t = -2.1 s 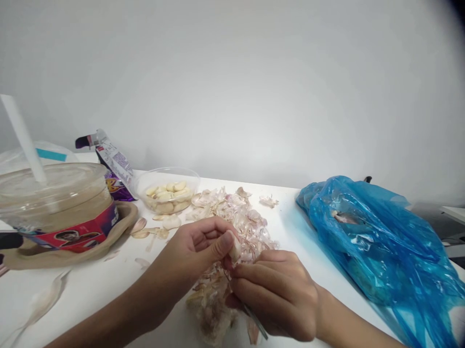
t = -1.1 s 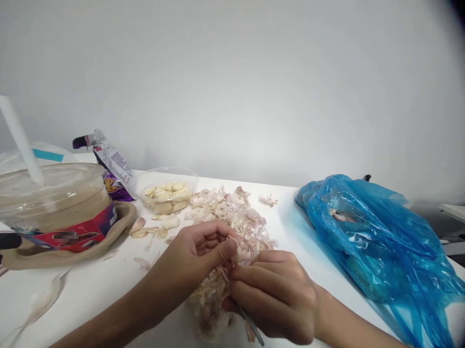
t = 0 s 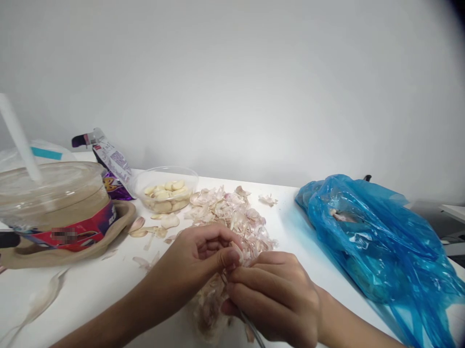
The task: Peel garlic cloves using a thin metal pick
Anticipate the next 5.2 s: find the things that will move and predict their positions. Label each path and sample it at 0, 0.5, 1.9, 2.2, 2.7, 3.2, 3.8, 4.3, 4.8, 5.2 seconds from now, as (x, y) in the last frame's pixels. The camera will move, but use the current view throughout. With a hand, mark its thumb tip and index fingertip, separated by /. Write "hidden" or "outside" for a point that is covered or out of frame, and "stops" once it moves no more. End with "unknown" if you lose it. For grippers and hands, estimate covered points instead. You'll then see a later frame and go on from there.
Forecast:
garlic clove: (235, 254) (232, 248) (228, 230) (240, 251) (238, 246) (237, 244) (237, 244) (238, 244) (238, 243) (232, 234)
thin metal pick: (247, 320) (250, 316) (247, 324) (246, 324) (245, 323) (245, 321) (244, 321) (236, 330) (232, 330) (236, 323)
left hand: (247, 251)/(244, 255) (240, 241)/(238, 242) (230, 228)/(232, 223) (244, 245)/(244, 234) (243, 241)/(242, 236) (241, 239)/(241, 237) (240, 237)/(242, 235) (237, 237)/(240, 235) (238, 239)/(242, 236) (235, 233)/(236, 225)
right hand: (228, 311)/(235, 305) (231, 306)/(235, 296) (227, 312)/(230, 299) (228, 311)/(231, 303) (225, 312)/(230, 301) (228, 305)/(230, 297) (227, 313)/(230, 299) (222, 319)/(242, 323) (216, 343)/(237, 327) (220, 333)/(236, 311)

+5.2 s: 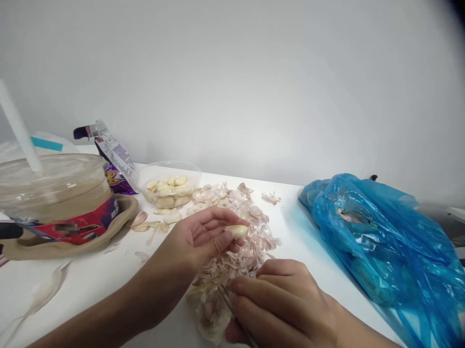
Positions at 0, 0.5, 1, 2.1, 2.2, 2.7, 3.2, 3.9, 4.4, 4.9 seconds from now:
garlic clove: (236, 232) (236, 235) (232, 230) (227, 227) (224, 221) (215, 218) (235, 231) (215, 219) (227, 230) (236, 239)
thin metal pick: (240, 324) (240, 324) (242, 323) (248, 316) (251, 317) (255, 309) (257, 306) (265, 294) (289, 267) (292, 281)
left hand: (239, 231)/(241, 222) (247, 235)/(249, 225) (241, 232)/(235, 224) (230, 222)/(236, 220) (228, 220)/(233, 227) (220, 211)/(217, 244) (239, 229)/(234, 247) (225, 218)/(227, 225) (238, 227)/(236, 230) (247, 244)/(244, 242)
right hand: (224, 334)/(240, 311) (224, 336)/(236, 310) (227, 333)/(240, 311) (232, 322)/(238, 304) (234, 318)/(239, 303) (235, 305)/(238, 288) (236, 299)/(237, 287) (244, 281)/(242, 275) (274, 258)/(260, 247) (270, 265)/(254, 255)

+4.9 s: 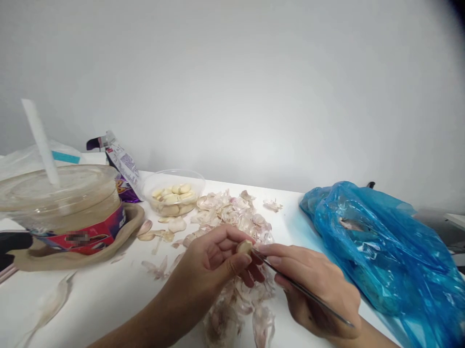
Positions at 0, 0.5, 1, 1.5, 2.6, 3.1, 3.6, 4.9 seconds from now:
thin metal pick: (302, 289) (306, 284) (299, 272) (294, 257) (288, 256) (290, 260) (294, 259) (290, 264)
left hand: (255, 252)/(252, 251) (252, 252)/(260, 244) (245, 237)/(257, 227) (256, 256)/(252, 240) (251, 254)/(249, 239) (251, 252)/(249, 237) (250, 252)/(247, 235) (245, 242)/(241, 241)
right hand: (280, 274)/(265, 264) (285, 272)/(271, 259) (279, 267)/(270, 254) (279, 264)/(270, 249) (275, 262)/(264, 251) (277, 264)/(265, 259) (280, 263)/(268, 250) (275, 268)/(263, 261)

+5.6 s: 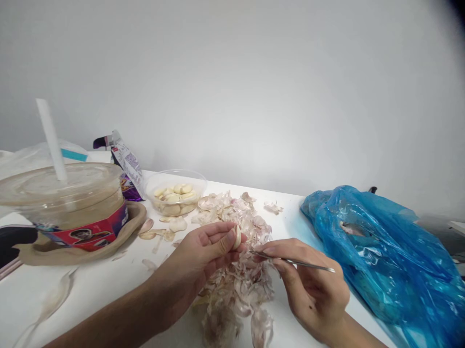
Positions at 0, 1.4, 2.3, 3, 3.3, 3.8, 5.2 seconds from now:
garlic clove: (237, 236) (246, 249) (246, 247) (246, 247) (245, 245) stops
thin metal pick: (294, 262) (271, 251) (270, 253) (270, 254) (271, 254) (272, 257) (267, 265)
left hand: (239, 235)/(240, 232) (256, 249)/(254, 245) (252, 258)/(250, 243) (251, 255)/(250, 242) (249, 254)/(249, 242) (246, 243)/(247, 238) (247, 247)/(250, 240)
right hand: (278, 264)/(269, 256) (264, 256)/(252, 246) (261, 261)/(250, 249) (262, 260)/(251, 247) (262, 259)/(251, 247) (262, 261)/(252, 248) (260, 267)/(247, 253)

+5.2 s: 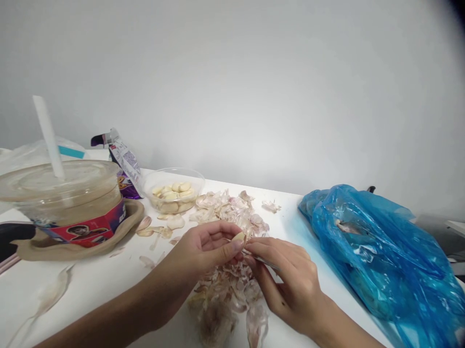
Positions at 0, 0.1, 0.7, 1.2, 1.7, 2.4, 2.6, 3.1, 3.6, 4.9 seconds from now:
thin metal pick: (262, 262) (262, 262) (261, 273) (284, 256) (288, 258) (287, 262) (286, 266) (287, 267) (283, 265) (278, 271)
left hand: (242, 244)/(245, 237) (240, 244)/(245, 237) (245, 244)/(246, 237) (243, 242)/(245, 241) (249, 249)/(246, 247) (247, 249)/(246, 245) (250, 248)/(247, 246) (242, 245)/(242, 243) (241, 244)/(239, 240) (244, 238)/(241, 236)
right hand: (254, 264)/(242, 250) (254, 266)/(241, 253) (250, 274)/(239, 262) (270, 259)/(263, 245) (272, 261)/(266, 246) (270, 263)/(261, 252) (272, 266)/(259, 256) (272, 266)/(261, 255) (267, 267)/(257, 253) (266, 272)/(250, 266)

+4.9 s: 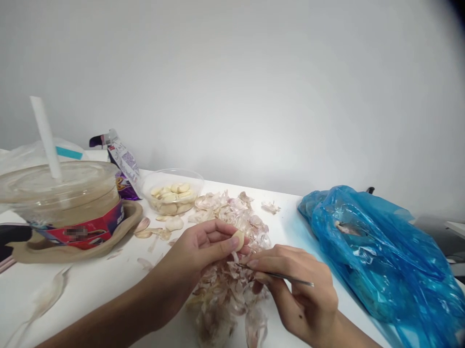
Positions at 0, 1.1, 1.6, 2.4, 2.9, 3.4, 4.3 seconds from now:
garlic clove: (238, 240) (226, 228) (227, 229) (232, 242) (233, 245) (233, 246) (233, 242)
thin metal pick: (278, 275) (267, 292) (289, 247) (285, 270) (285, 273) (284, 284) (284, 288)
left hand: (243, 240)/(241, 238) (232, 224)/(230, 214) (232, 225)/(231, 219) (242, 252)/(236, 234) (241, 263)/(234, 238) (242, 262)/(235, 239) (241, 249)/(232, 234)
right hand: (266, 275)/(249, 269) (259, 295)/(243, 293) (275, 253)/(267, 239) (268, 273)/(256, 260) (271, 274)/(258, 261) (269, 275)/(251, 268) (271, 280)/(251, 282)

